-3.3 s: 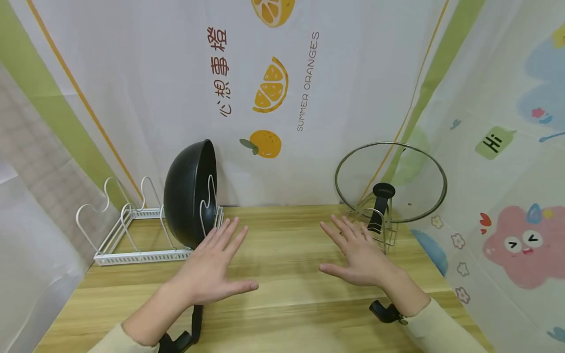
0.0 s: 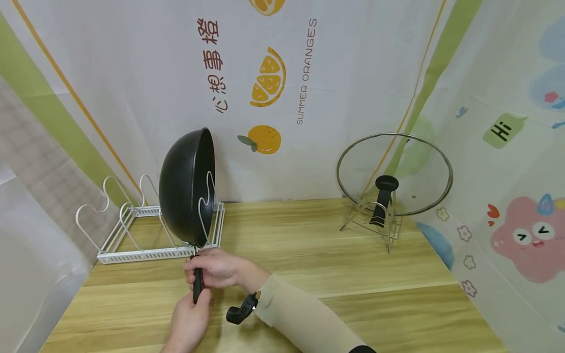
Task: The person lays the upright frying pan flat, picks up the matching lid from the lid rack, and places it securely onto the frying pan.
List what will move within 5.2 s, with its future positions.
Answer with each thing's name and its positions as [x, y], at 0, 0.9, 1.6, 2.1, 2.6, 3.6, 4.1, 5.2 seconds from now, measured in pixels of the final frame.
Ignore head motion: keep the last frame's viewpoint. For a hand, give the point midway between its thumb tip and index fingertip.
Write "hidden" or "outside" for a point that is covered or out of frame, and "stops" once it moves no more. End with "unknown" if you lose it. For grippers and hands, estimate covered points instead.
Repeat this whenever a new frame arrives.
black frying pan: [188, 187] [170, 164] [164, 154] [181, 153] [202, 154] [229, 165] [240, 169] [272, 189]
left hand: [200, 300] [194, 297] [194, 296] [207, 295] [225, 297] [246, 306] [247, 312] [236, 328]
right hand: [183, 271] [172, 267] [171, 267] [185, 265] [201, 259] [222, 260] [225, 262] [232, 274]

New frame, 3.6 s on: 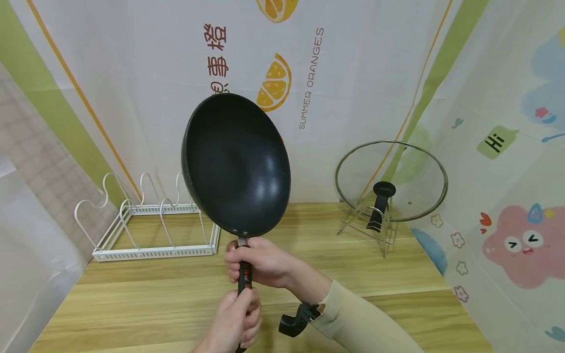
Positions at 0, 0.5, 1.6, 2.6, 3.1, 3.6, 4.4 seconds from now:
black frying pan: [236, 166] [247, 170] [278, 191] [286, 209] [286, 218] [284, 228] [280, 244]
left hand: [248, 306] [250, 312] [240, 327] [225, 342] [233, 342] stops
right hand: [226, 260] [229, 262] [236, 273] [228, 287] [226, 292] [224, 299] [225, 309]

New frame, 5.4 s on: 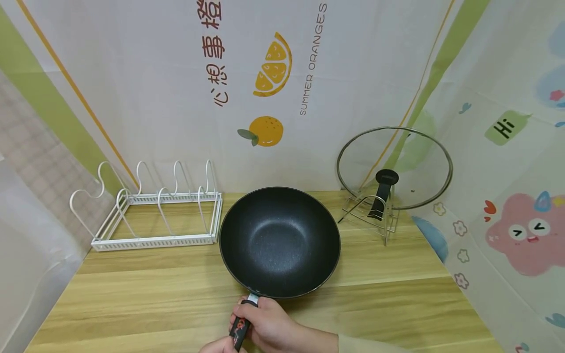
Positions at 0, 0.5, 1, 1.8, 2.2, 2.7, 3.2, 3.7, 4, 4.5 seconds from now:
right hand: [231, 309] [231, 309] [231, 309] [251, 324] [295, 268] [319, 215] [319, 213] [321, 214] [322, 216] [328, 223]

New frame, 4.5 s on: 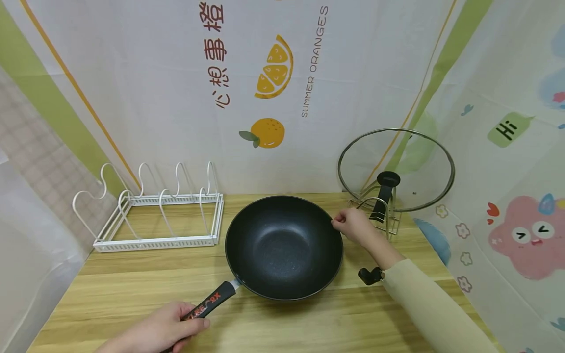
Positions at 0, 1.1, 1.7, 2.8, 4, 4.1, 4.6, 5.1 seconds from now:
black frying pan: [283, 249] [285, 250] [283, 256] [279, 266] stops
left hand: [199, 331] [176, 273] [171, 262] [161, 271] [160, 265] [160, 263] [156, 254] [167, 247]
right hand: [330, 224] [341, 247] [341, 261] [339, 273] [339, 271] [338, 270] [341, 267] [355, 246]

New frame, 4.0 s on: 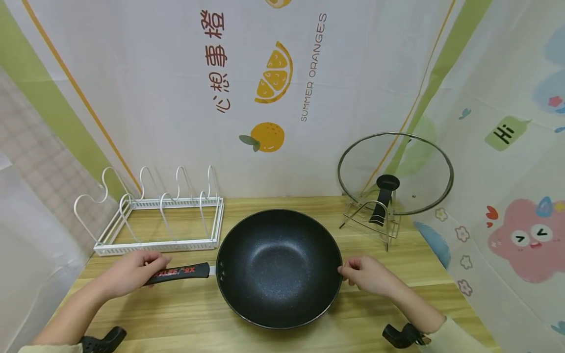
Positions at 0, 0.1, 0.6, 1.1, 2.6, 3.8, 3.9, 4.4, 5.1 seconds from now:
glass lid with black handle: [395, 175] [395, 175] [395, 175] [395, 175] [395, 175] [395, 175] [394, 174] [395, 174] [398, 158]
left hand: [161, 268] [161, 266] [157, 257] [168, 249] [352, 214] [359, 212] stops
right hand: [338, 274] [338, 273] [341, 270] [354, 249] [399, 194] [375, 195] [374, 195] [375, 195] [377, 184]

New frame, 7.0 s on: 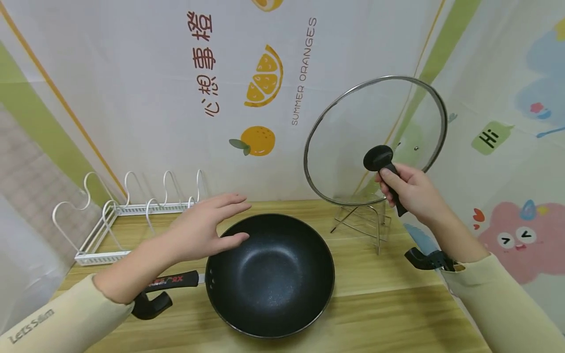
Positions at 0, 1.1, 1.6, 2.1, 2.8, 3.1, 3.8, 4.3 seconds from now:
glass lid with black handle: [375, 143] [290, 217] [270, 247] [268, 268] stops
left hand: [244, 222] [182, 237] [179, 236] [178, 246] [164, 283] [155, 291] stops
right hand: [375, 177] [308, 214] [281, 235] [274, 252] stops

